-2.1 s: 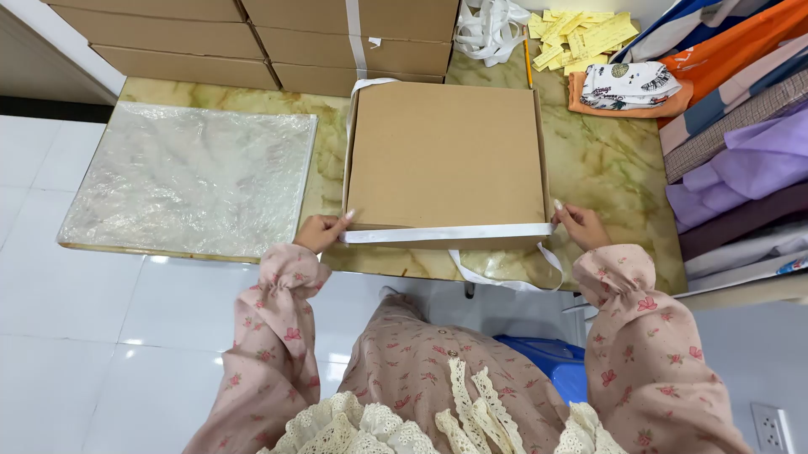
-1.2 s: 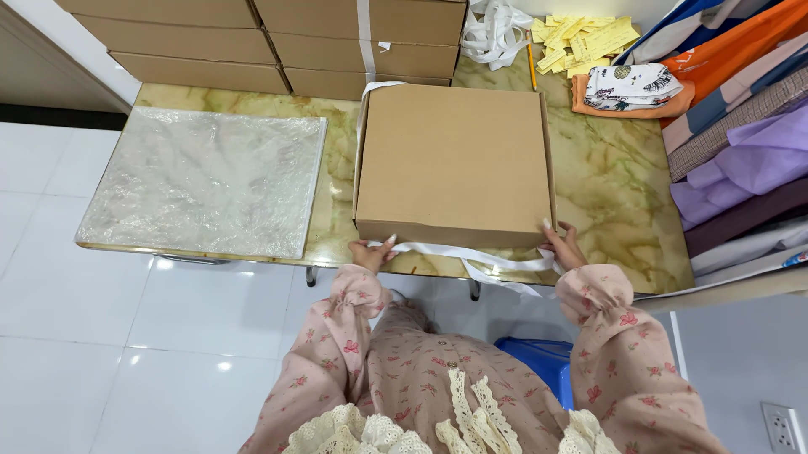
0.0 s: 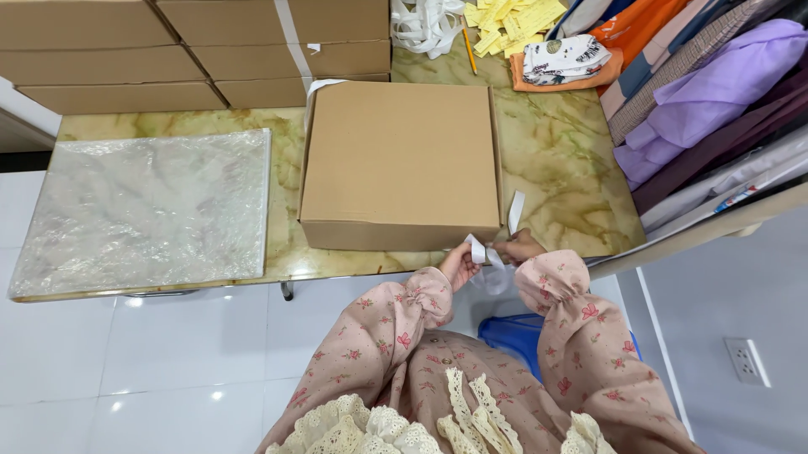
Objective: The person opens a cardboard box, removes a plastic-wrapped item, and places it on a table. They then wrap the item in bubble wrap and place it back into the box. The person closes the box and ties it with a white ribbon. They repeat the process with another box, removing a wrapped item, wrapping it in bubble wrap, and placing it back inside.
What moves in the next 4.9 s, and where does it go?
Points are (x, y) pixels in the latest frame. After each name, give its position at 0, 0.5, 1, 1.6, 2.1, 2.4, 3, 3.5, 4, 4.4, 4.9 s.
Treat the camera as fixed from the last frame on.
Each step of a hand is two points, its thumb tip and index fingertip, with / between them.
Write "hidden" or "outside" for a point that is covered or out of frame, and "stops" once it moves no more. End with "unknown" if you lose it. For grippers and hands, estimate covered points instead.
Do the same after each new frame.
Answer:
brown cardboard box: (401, 164) (401, 164) (403, 149) (405, 141) (380, 106) (358, 104) (365, 116) (363, 101) (365, 98) (376, 121) (390, 116)
white ribbon: (487, 259) (473, 258) (477, 251) (488, 235) (502, 173) (483, 157) (510, 148) (541, 145) (585, 136) (587, 143) (553, 122)
left hand: (477, 243)/(480, 249) (463, 255)/(463, 251) (394, 191)/(400, 231) (394, 179)/(386, 217) (321, 174)/(363, 187) (278, 186)/(337, 196) (274, 182)/(334, 200) (286, 166)/(342, 184) (323, 148)/(357, 171) (363, 157)/(365, 189) (387, 155)/(387, 203)
right hand: (487, 245)/(505, 240) (463, 241)/(472, 246) (477, 236)/(479, 236) (497, 213)/(493, 219) (519, 150)/(524, 152) (485, 163)/(511, 134) (434, 166)/(435, 132) (560, 141)/(570, 141) (623, 128)/(630, 131) (620, 127)/(628, 130) (561, 107)/(569, 110)

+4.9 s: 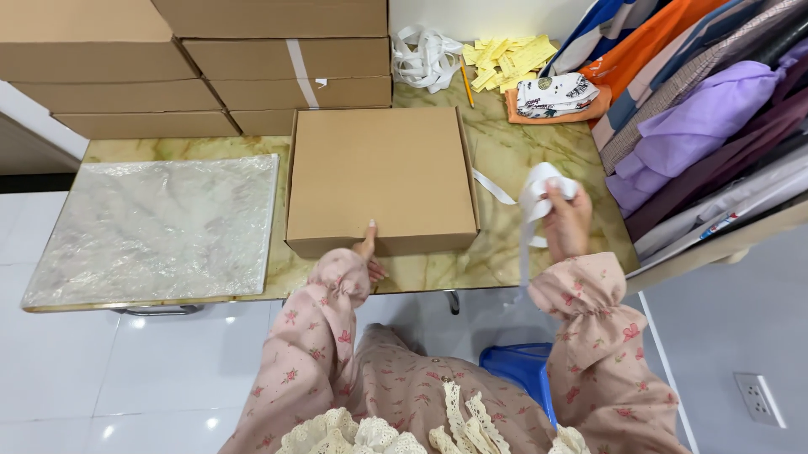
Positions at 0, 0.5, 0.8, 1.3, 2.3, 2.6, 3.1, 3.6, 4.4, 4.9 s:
brown cardboard box: (381, 179) (393, 214) stops
white ribbon: (540, 195) (525, 215) (522, 215) (541, 224) (561, 212) (508, 216) (488, 87) (460, 58) (440, 62) (428, 49)
left hand: (376, 219)/(377, 263) (530, 244)/(525, 256) (490, 223)/(491, 228) (553, 203)/(565, 204) (539, 208)/(544, 205) (509, 187)/(512, 177) (487, 182)/(451, 149) (437, 107)/(432, 95) (434, 83)/(436, 72) (415, 46)/(413, 63)
right hand: (548, 181)/(555, 184) (538, 188)/(543, 181) (593, 190)/(594, 192) (536, 251)/(538, 240) (568, 242)/(568, 231) (518, 228)/(520, 214) (499, 96)/(503, 92) (483, 80)/(482, 74) (434, 92)/(434, 90) (419, 44)/(424, 31)

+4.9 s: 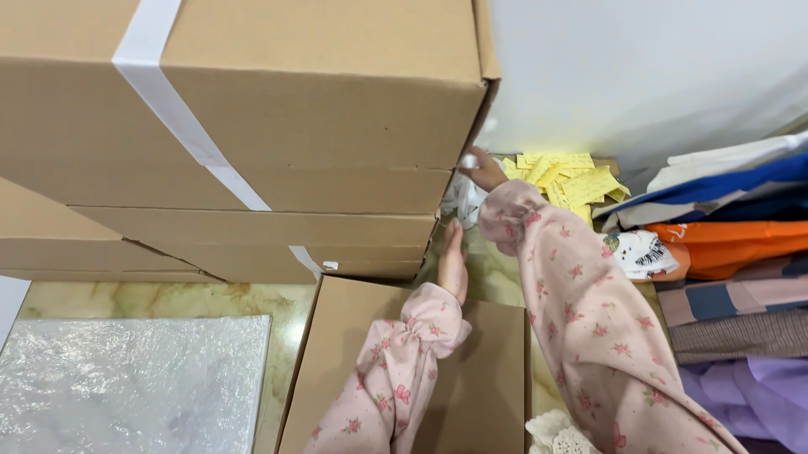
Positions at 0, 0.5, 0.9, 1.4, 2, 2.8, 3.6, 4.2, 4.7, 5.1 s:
brown cardboard box: (407, 378) (407, 378) (407, 378) (407, 378) (424, 368) (428, 355) (425, 330) (426, 349) (428, 371) (433, 311)
left hand: (459, 220)/(452, 218) (452, 247)/(455, 241) (400, 280)/(406, 278) (308, 354)/(290, 342) outside/(318, 451) outside outside outside outside (242, 407)/(178, 369)
right hand: (455, 168)/(461, 149) (500, 186)/(495, 178) (559, 244)/(551, 239) (607, 360)/(595, 336) (534, 445)/(548, 417) outside/(554, 453) outside outside outside (692, 384)/(721, 349)

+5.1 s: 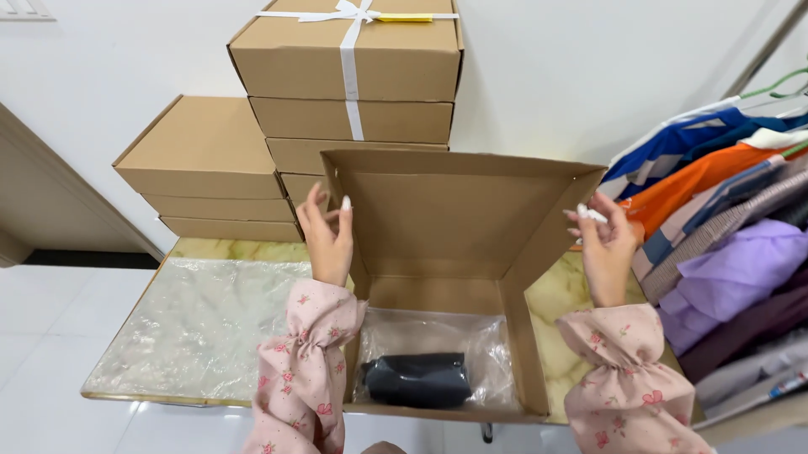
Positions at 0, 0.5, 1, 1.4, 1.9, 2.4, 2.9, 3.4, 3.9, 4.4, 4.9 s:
clear plastic bag with dark rolled item: (432, 366) (432, 366) (432, 366) (432, 366) (432, 366) (429, 368) (432, 369) (434, 373) (438, 353) (393, 318) (250, 338)
left hand: (346, 202)/(319, 185) (339, 210)/(335, 204) (350, 220)/(348, 215) (382, 310)/(384, 300) (388, 373)/(380, 357) (398, 370)/(360, 351) (401, 383)/(360, 349) (396, 358)/(387, 358) (395, 341)/(384, 342) (333, 289)/(330, 301) (213, 303)/(210, 315)
right hand: (582, 212)/(594, 193) (561, 189)/(574, 180) (525, 217)/(531, 210) (501, 308)/(499, 301) (484, 373)/(473, 365) (475, 371)/(478, 353) (478, 356)/(499, 352) (472, 357)/(499, 351) (482, 341)/(493, 334) (457, 291)/(466, 291) (314, 305)/(323, 313)

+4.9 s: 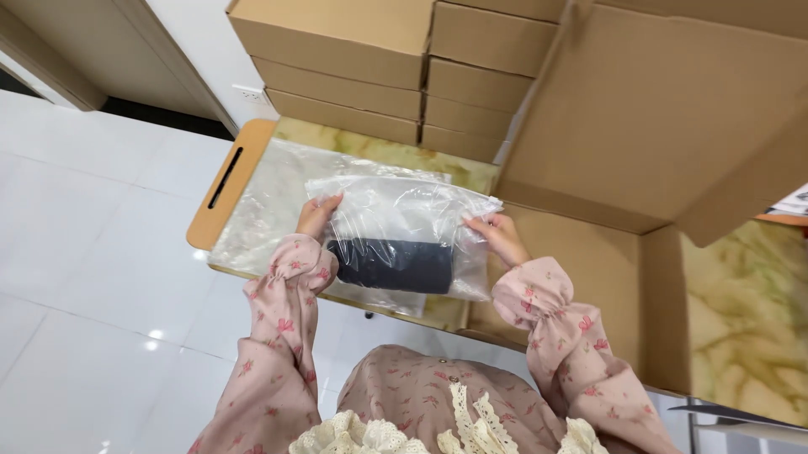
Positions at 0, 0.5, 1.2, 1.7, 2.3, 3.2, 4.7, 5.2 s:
brown cardboard box: (600, 214) (600, 214) (600, 214) (608, 200) (623, 220) (627, 272) (587, 244) (588, 243)
clear plastic bag with dark rolled item: (399, 242) (398, 227) (406, 226) stops
left hand: (344, 193)/(339, 205) (356, 194)/(335, 181) (484, 142)/(468, 133) (514, 146)/(506, 149) (519, 181)/(508, 186) (506, 229)/(502, 208) (484, 321)/(509, 278) (481, 320)/(506, 277)
right hand: (463, 218)/(468, 227) (481, 218)/(492, 200) (628, 225)/(630, 217) (769, 284)/(772, 273) outside outside (695, 369)/(699, 316) (694, 366)/(700, 317)

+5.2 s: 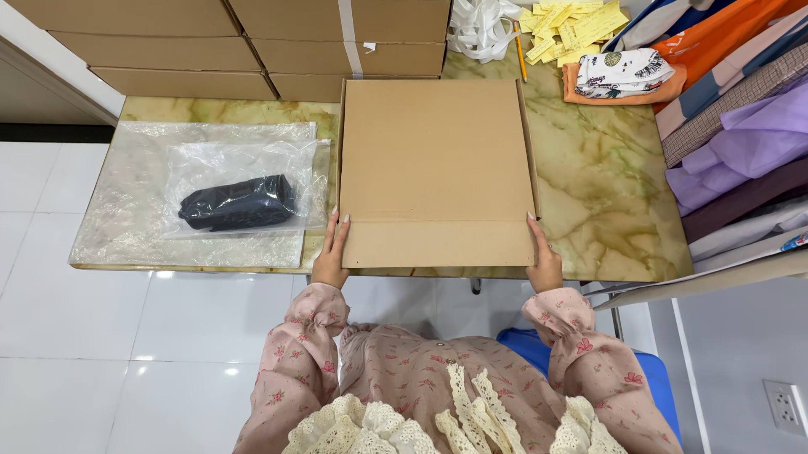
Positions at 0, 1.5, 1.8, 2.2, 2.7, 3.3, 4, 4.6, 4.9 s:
brown cardboard box: (437, 172) (440, 168) (441, 160) (441, 162) (435, 162) (263, 108) outside outside outside
left hand: (339, 266)/(350, 219) (366, 256)/(353, 211) (362, 243)/(352, 211) (351, 209)/(334, 215) (338, 212)/(340, 219) (183, 243)/(192, 225) outside outside outside
right hand: (535, 262)/(529, 217) (509, 253)/(523, 203) (502, 242)/(528, 209) (548, 202)/(543, 209) (544, 217)/(520, 220) (430, 171)/(426, 146) (261, 82)/(266, 38) outside outside

